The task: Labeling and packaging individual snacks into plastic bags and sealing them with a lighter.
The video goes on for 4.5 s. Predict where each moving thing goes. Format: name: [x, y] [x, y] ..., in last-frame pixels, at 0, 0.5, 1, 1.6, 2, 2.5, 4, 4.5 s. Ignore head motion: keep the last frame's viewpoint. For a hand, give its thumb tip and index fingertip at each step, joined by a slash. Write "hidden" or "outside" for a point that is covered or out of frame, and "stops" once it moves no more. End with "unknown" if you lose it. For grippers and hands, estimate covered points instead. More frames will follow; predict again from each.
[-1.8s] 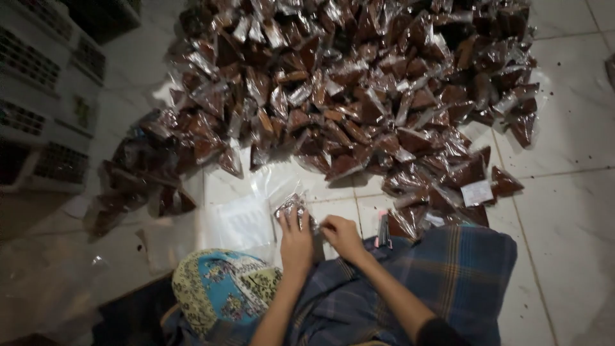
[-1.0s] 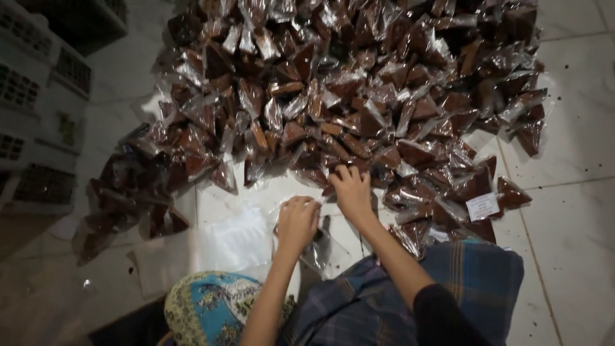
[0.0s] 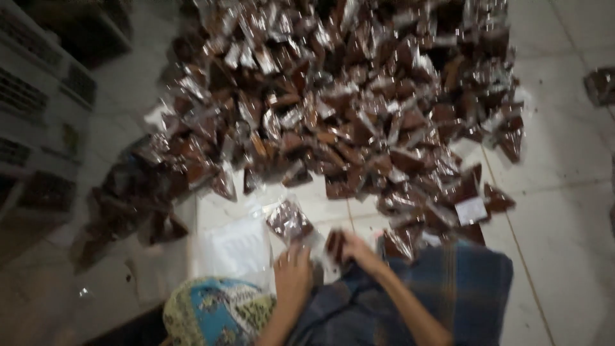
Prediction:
clear plastic packaging bag: [293, 229] [299, 235] [291, 235] [289, 235] [292, 231] [273, 221] [277, 219] [273, 225]
white printed paper label: hidden hidden hidden hidden hidden hidden [290, 224] [279, 231]
wrapped brown triangular snack: [335, 245] [319, 245] hidden hidden hidden hidden hidden hidden
wrapped brown triangular snack: [296, 174] [296, 174] [297, 164] [305, 233] hidden hidden hidden hidden
wrapped brown triangular snack: [338, 186] [338, 186] [337, 174] [336, 212] [333, 236] hidden hidden hidden
wrapped brown triangular snack: hidden hidden hidden hidden hidden hidden [356, 174] [370, 168]
left hand: [310, 263]/[306, 246] [318, 254]/[316, 249] [303, 177]/[289, 160] [336, 244]/[313, 226] [331, 257]/[320, 232] [297, 254]/[292, 245] [295, 232]/[291, 218] [329, 161]/[332, 149]
right hand: [342, 253]/[331, 245] [329, 244]/[323, 233] [318, 193]/[323, 184] [332, 221]/[340, 195] [331, 245]/[341, 225] [329, 263]/[325, 256] [302, 243]/[305, 250] [356, 168]/[368, 166]

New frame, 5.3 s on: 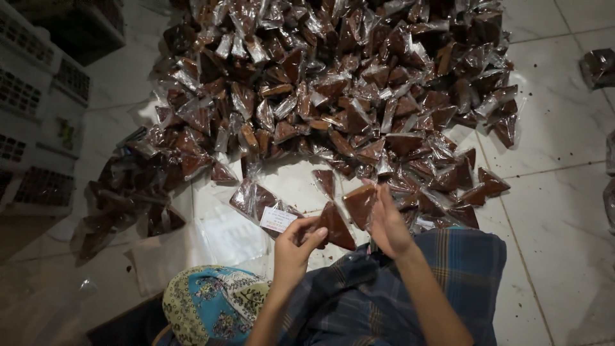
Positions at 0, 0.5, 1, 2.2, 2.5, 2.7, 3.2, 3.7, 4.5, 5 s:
clear plastic packaging bag: [269, 213] [273, 213] [279, 214] [302, 232] [330, 245] [335, 245] [334, 249] [328, 268] [326, 268] [328, 262]
small pink and black stapler: [378, 229] [378, 229] [378, 229] [378, 229] [378, 229] [378, 229] [378, 229] [378, 229] [378, 229] [366, 225]
white printed paper label: [278, 220] [279, 218] [290, 218] hidden hidden hidden hidden hidden hidden hidden
wrapped brown triangular snack: [360, 205] [337, 242] [350, 224] hidden hidden hidden hidden hidden hidden hidden
left hand: [322, 234]/[322, 221] [310, 254]/[306, 248] [313, 241]/[313, 241] [342, 260]/[347, 208] [348, 264]/[342, 232] [341, 259]/[337, 244] [334, 266]/[326, 244] [340, 287]/[336, 269] [327, 258]/[322, 264] [341, 263]/[327, 264]
right hand: [387, 187]/[360, 177] [342, 249]/[329, 237] [348, 238]/[352, 214] [337, 246]/[335, 253] [355, 250]/[362, 191] [375, 249]/[363, 229] [364, 265]/[350, 232] [335, 270]/[340, 280] [329, 271]/[335, 279] [358, 226]/[364, 223]

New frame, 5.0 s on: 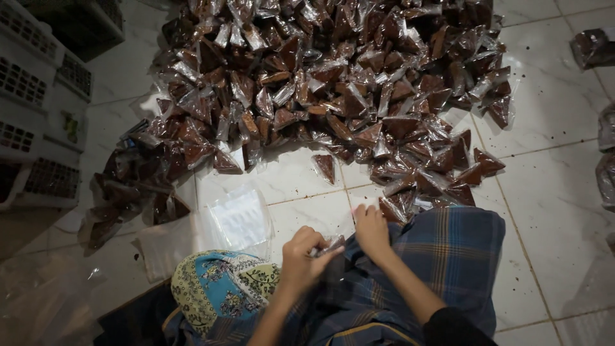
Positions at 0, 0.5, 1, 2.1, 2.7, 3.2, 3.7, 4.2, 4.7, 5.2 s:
clear plastic packaging bag: hidden hidden hidden [220, 229] [255, 218] [278, 236] [277, 232] [253, 217] [273, 212] [284, 220]
small pink and black stapler: [363, 215] [352, 209] [350, 209] [364, 202] stops
wrapped brown triangular snack: hidden hidden hidden hidden [316, 179] [318, 183] [331, 224] [324, 210] [300, 219] [295, 225]
left hand: [340, 250]/[326, 251] [334, 236]/[335, 229] [338, 236]/[336, 227] [273, 216]/[252, 198] [278, 220]/[276, 218] [311, 233]/[300, 232] [292, 230]/[288, 232] [290, 245]/[283, 236] [307, 243]/[305, 241] [288, 178]/[281, 176]
right hand: [356, 216]/[362, 214] [357, 192]/[348, 201] [345, 203]/[343, 219] [330, 72]/[347, 61] [328, 120]/[340, 102] [327, 201]/[333, 187] [334, 239]/[336, 225] [322, 225]/[328, 193] [309, 230]/[309, 215] [358, 188]/[376, 177]

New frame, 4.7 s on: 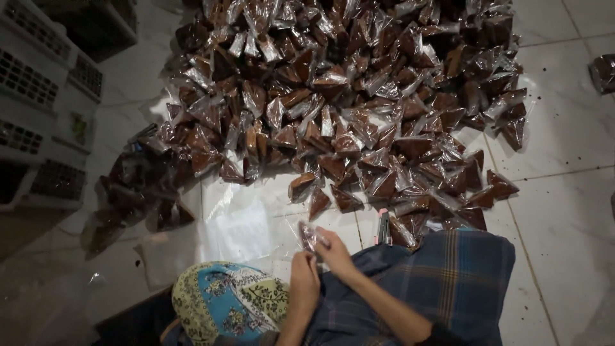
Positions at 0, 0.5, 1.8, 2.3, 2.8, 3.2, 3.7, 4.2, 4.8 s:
clear plastic packaging bag: [283, 231] [295, 240] [295, 240] [295, 240] [291, 233] [298, 236] [289, 229] [298, 238] [287, 220]
wrapped brown triangular snack: [302, 185] [299, 190] [278, 230] [286, 229] [299, 229] hidden hidden hidden hidden
wrapped brown triangular snack: [381, 186] [383, 194] hidden [344, 217] [339, 222] [329, 236] [330, 254] [321, 248] hidden
left hand: [315, 260]/[313, 258] [298, 193]/[290, 190] [261, 231]/[260, 228] [270, 230]/[274, 225] [338, 251]/[308, 217] [324, 241]/[316, 224] [301, 237]/[295, 213] [329, 265]/[315, 227] [302, 243]/[298, 232]
right hand: [317, 246]/[317, 230] [369, 205]/[387, 194] [310, 236]/[308, 224] [351, 215]/[345, 211] [335, 237]/[339, 211] [318, 251]/[323, 229] [333, 267]/[327, 248] [331, 263]/[323, 240] [316, 220]/[316, 206]

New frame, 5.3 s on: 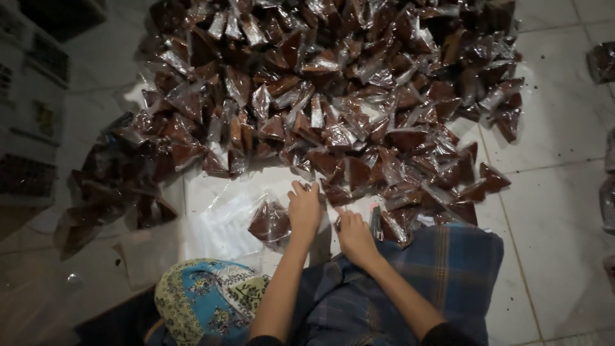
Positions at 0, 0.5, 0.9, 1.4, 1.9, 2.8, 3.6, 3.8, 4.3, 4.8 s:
clear plastic packaging bag: [274, 223] [282, 226] [282, 229] [287, 228] [290, 225] [278, 234] [272, 226] [281, 228] [274, 217] [275, 220]
small pink and black stapler: [376, 222] [376, 222] [376, 222] [376, 222] [376, 222] [376, 222] [376, 222] [376, 222] [396, 228] [332, 246]
wrapped brown triangular snack: [340, 221] [334, 215] [309, 249] [344, 229] [314, 230] hidden hidden hidden hidden hidden
wrapped brown triangular snack: hidden hidden [341, 196] [341, 196] [341, 196] [363, 225] [327, 246] [319, 244] hidden hidden
left hand: [313, 200]/[314, 189] [317, 254]/[306, 223] [302, 254]/[301, 246] [304, 255]/[301, 248] [315, 252]/[313, 246] [365, 201]/[362, 183] [310, 244]/[293, 223] [325, 257]/[309, 232] [289, 252]/[285, 240] [311, 254]/[305, 224]
right hand: [339, 231]/[339, 214] [322, 226]/[329, 194] [316, 260]/[304, 248] [339, 239]/[346, 212] [319, 241]/[316, 225] [350, 242]/[346, 232] [328, 257]/[325, 239] [323, 256]/[318, 237] [385, 227]/[409, 224] [428, 215]/[449, 199]

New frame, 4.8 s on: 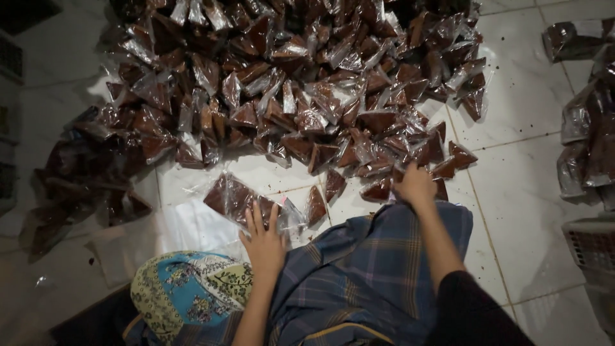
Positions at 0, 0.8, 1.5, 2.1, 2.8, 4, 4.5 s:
clear plastic packaging bag: [245, 204] [247, 209] [246, 210] [245, 208] [238, 206] [245, 203] [227, 199]
white printed paper label: hidden [399, 183] [393, 187] [390, 189] [386, 174] [253, 199] [233, 200]
left hand: [283, 234]/[275, 205] [289, 236]/[277, 212] [286, 239]/[276, 211] [287, 234]/[276, 209] [281, 230]/[268, 205] [258, 206]/[247, 192] [299, 165]/[309, 145]
right hand: [394, 186]/[412, 170] [406, 179]/[408, 170] [400, 185]/[401, 179] [393, 188]/[395, 179] [399, 172]/[397, 167] [265, 212]/[275, 223] [326, 170]/[328, 176]

